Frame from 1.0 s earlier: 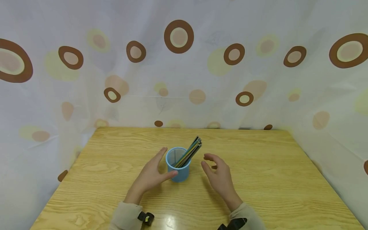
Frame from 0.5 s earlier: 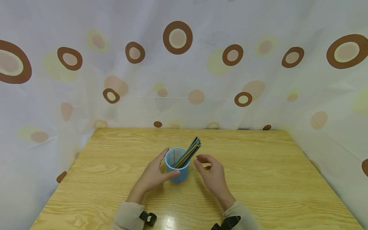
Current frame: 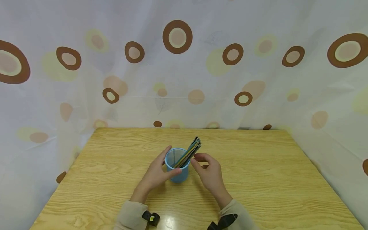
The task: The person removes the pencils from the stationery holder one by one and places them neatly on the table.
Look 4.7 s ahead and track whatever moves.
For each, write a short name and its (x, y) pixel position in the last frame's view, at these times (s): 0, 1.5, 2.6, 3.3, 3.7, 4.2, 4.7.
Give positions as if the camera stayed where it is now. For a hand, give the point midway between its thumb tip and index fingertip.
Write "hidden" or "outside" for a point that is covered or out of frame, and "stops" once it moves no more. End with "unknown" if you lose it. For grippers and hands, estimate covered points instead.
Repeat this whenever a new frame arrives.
teal pencil: (189, 158) (190, 158) (198, 151) (206, 147) (209, 149) (206, 157) (204, 162)
right hand: (196, 156) (195, 155) (205, 148) (214, 144) (214, 144) (211, 148) (208, 151)

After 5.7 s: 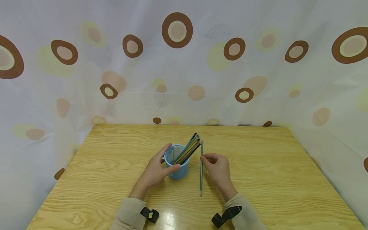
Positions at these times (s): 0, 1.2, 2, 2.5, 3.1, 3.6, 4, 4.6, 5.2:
teal pencil: (202, 167) (201, 173) stops
right hand: (205, 155) (203, 161) (204, 163) (203, 162) (203, 161) (204, 160) (206, 156) (206, 154) (204, 152)

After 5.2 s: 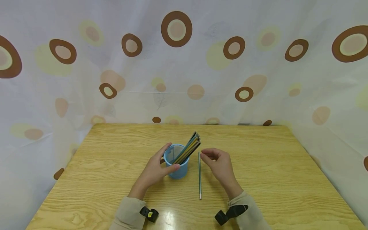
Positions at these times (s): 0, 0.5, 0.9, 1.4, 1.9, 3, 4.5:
right hand: (204, 152) (201, 152) (198, 153) (195, 153) (193, 154) (193, 153) (200, 148)

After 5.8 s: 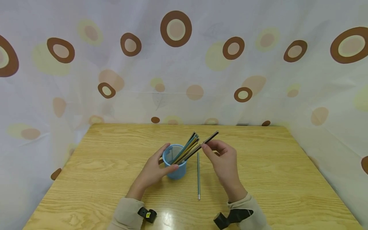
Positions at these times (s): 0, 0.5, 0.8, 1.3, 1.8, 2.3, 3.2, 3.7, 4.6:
black pencil: (200, 147) (203, 145) (207, 146) (207, 149) (207, 151) (207, 154) (207, 158) (205, 162) (204, 167)
right hand: (206, 144) (210, 143) (211, 142) (212, 144) (211, 144) (211, 146) (210, 148) (208, 151) (207, 156)

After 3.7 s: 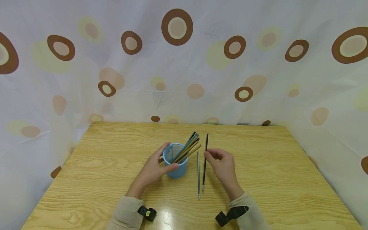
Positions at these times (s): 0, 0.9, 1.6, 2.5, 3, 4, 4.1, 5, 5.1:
black pencil: (205, 161) (204, 167) (203, 170) (202, 172) (201, 173) stops
right hand: (208, 151) (207, 156) (205, 159) stops

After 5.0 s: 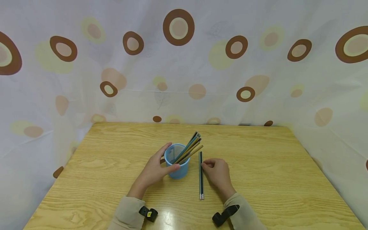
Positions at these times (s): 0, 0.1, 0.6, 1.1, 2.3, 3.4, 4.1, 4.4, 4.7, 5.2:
tan yellow pencil: (189, 157) (189, 157) (189, 157) (189, 157) (189, 157) (189, 157) (189, 156) (189, 156) (191, 154) (194, 151)
right hand: (206, 162) (206, 161) (206, 160) (207, 156) (201, 155) (194, 156) (192, 155) (193, 155) (195, 153) (199, 150)

